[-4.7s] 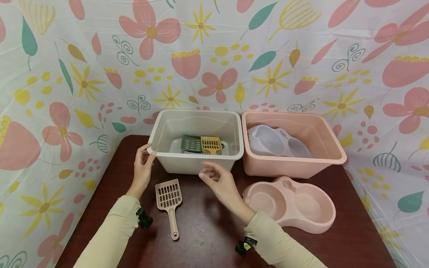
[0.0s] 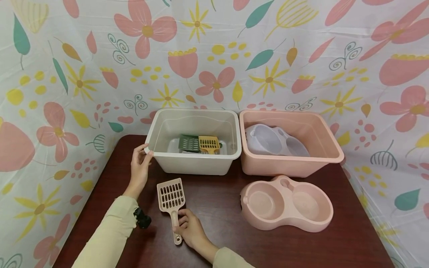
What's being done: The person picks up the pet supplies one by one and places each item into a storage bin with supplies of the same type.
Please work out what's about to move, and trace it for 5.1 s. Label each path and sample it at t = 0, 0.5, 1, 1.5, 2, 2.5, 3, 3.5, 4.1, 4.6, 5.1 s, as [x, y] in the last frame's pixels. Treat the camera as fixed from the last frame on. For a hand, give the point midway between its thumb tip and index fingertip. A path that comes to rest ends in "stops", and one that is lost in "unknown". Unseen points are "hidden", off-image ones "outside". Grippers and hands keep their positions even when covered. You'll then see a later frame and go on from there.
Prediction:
pink litter scoop: [172, 202] [172, 200] [176, 199] [180, 196] [185, 191] [188, 185] [189, 176] [189, 163] [191, 150] [195, 140] [197, 132]
right hand: [182, 221] [182, 221] [185, 221] [190, 220] [194, 214] [197, 208] [197, 199] [199, 185] [201, 171] [205, 160] [205, 152]

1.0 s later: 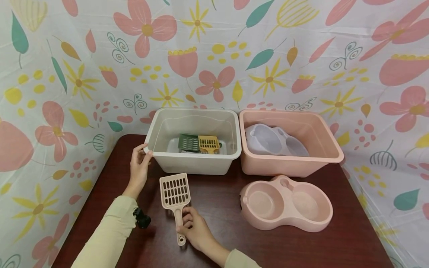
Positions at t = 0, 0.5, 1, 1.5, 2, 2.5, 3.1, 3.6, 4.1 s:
pink litter scoop: [176, 199] [180, 196] [185, 191] [188, 185] [188, 176] [189, 163] [191, 150] [195, 140] [197, 132]
right hand: [185, 221] [189, 220] [194, 214] [197, 208] [197, 199] [199, 185] [201, 171] [204, 160] [205, 152]

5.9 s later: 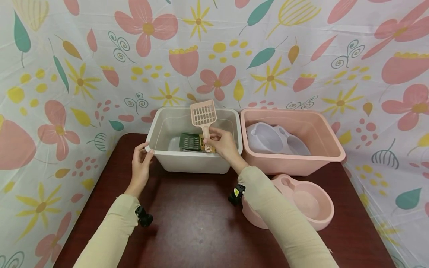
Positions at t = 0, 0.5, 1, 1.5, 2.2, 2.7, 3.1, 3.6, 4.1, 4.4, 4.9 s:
pink litter scoop: [204, 119] [205, 123] [206, 124] [209, 125] [198, 140] stops
right hand: [213, 134] [213, 135] [213, 135] [213, 135] [215, 132] [221, 133] [230, 136] [241, 142] [252, 147] [258, 148] [267, 153]

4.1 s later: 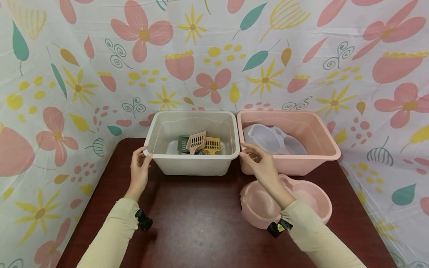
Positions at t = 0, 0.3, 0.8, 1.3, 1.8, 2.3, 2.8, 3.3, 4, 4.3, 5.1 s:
right hand: [248, 148] [254, 149] [263, 153] [273, 155] [285, 157] [298, 158] [311, 158] [322, 157] [334, 158] [340, 158] [346, 153]

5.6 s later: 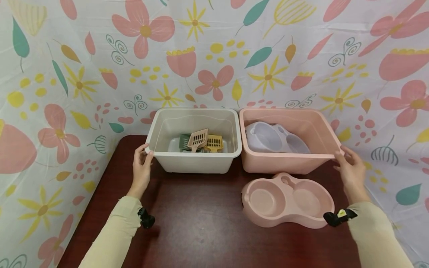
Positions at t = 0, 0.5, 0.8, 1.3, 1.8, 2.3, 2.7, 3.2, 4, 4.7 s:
left hand: [156, 148] [156, 147] [156, 148] [154, 156] [166, 168] [189, 177] [205, 184] [221, 192] [241, 196] [251, 195]

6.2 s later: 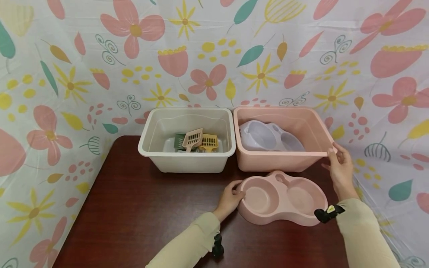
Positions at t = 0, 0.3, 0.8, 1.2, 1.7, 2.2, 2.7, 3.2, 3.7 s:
pink double pet bowl: [283, 198] [281, 199] [270, 201] [261, 199] [258, 198] [254, 198] [247, 186] [243, 170] [242, 150]
left hand: [251, 187] [248, 184] [237, 183] [228, 181] [222, 180] [215, 177] [204, 164] [199, 149] [199, 132]

